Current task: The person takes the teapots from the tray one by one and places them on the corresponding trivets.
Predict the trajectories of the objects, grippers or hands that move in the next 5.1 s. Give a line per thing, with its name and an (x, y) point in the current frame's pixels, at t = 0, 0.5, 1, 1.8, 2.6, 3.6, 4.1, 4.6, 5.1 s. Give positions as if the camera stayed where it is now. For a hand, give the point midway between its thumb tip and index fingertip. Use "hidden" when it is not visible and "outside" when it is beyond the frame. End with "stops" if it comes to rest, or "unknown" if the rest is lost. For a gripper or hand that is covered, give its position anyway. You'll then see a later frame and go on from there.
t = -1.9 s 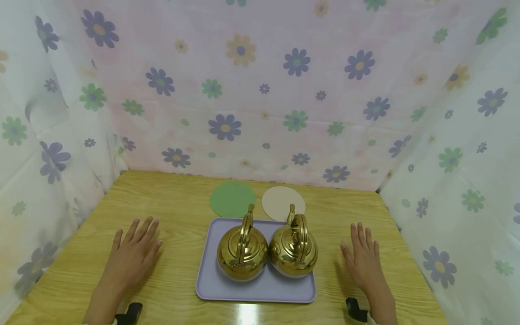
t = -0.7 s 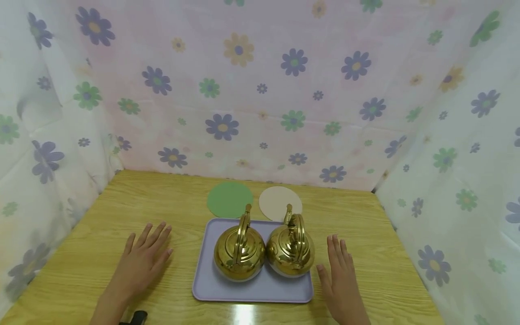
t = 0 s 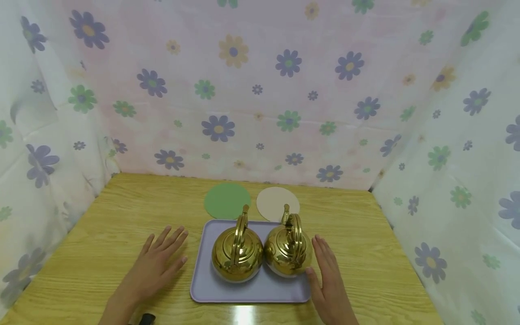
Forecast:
left hand: (183, 245) (194, 244) (197, 245) (200, 250) stops
right hand: (305, 252) (300, 247) (297, 243) (293, 235) (288, 232) (286, 227) (285, 227) (286, 225) (285, 222)

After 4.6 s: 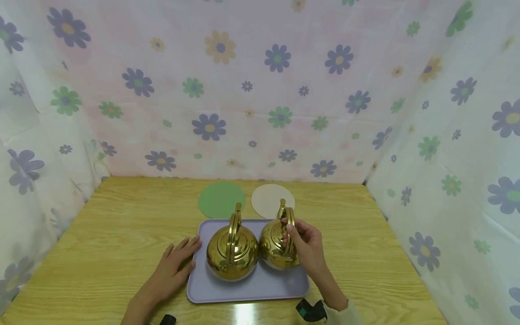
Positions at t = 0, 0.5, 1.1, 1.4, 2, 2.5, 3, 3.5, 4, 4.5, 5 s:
gold metal teapot: (280, 243) (280, 239) (279, 234) (279, 232) (278, 230) (277, 225) (275, 222) (274, 219) (275, 217) (274, 214) (275, 211)
right hand: (280, 223) (279, 220) (278, 215) (278, 212) (277, 209) (276, 206) (274, 203) (274, 200) (275, 197) (275, 194) (275, 191)

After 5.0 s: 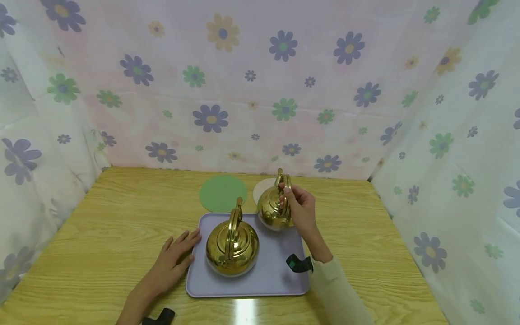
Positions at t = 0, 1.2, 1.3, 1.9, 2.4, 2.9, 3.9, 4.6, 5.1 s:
gold metal teapot: (276, 208) (274, 201) (274, 200) (274, 197) stops
right hand: (277, 187) (276, 178) (276, 177) (275, 174) (275, 171) (274, 170) (273, 169) (280, 171) (282, 187)

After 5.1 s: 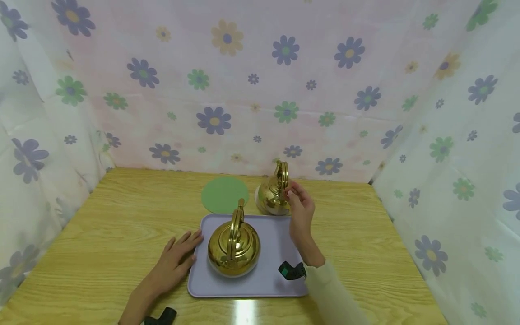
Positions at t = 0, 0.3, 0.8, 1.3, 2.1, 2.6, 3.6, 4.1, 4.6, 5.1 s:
gold metal teapot: (234, 246) (234, 246) (234, 246) (234, 246) (233, 248) (234, 245) (239, 228) (238, 220) (238, 214) (236, 209)
right hand: (284, 188) (270, 199) (248, 220) (234, 225) (226, 227) (227, 226) (235, 210) (234, 203) (233, 195) (229, 190)

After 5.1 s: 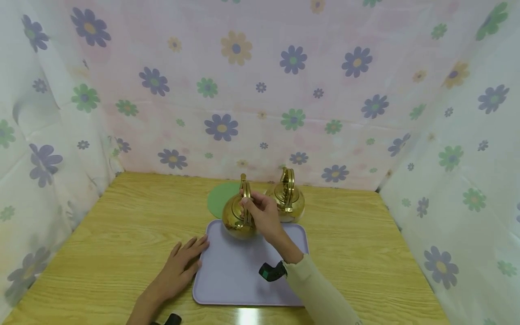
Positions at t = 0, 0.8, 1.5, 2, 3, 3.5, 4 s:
gold metal teapot: (241, 215) (235, 208) (231, 202) (228, 198) stops
right hand: (235, 195) (230, 186) (224, 179) (221, 174) (222, 171) stops

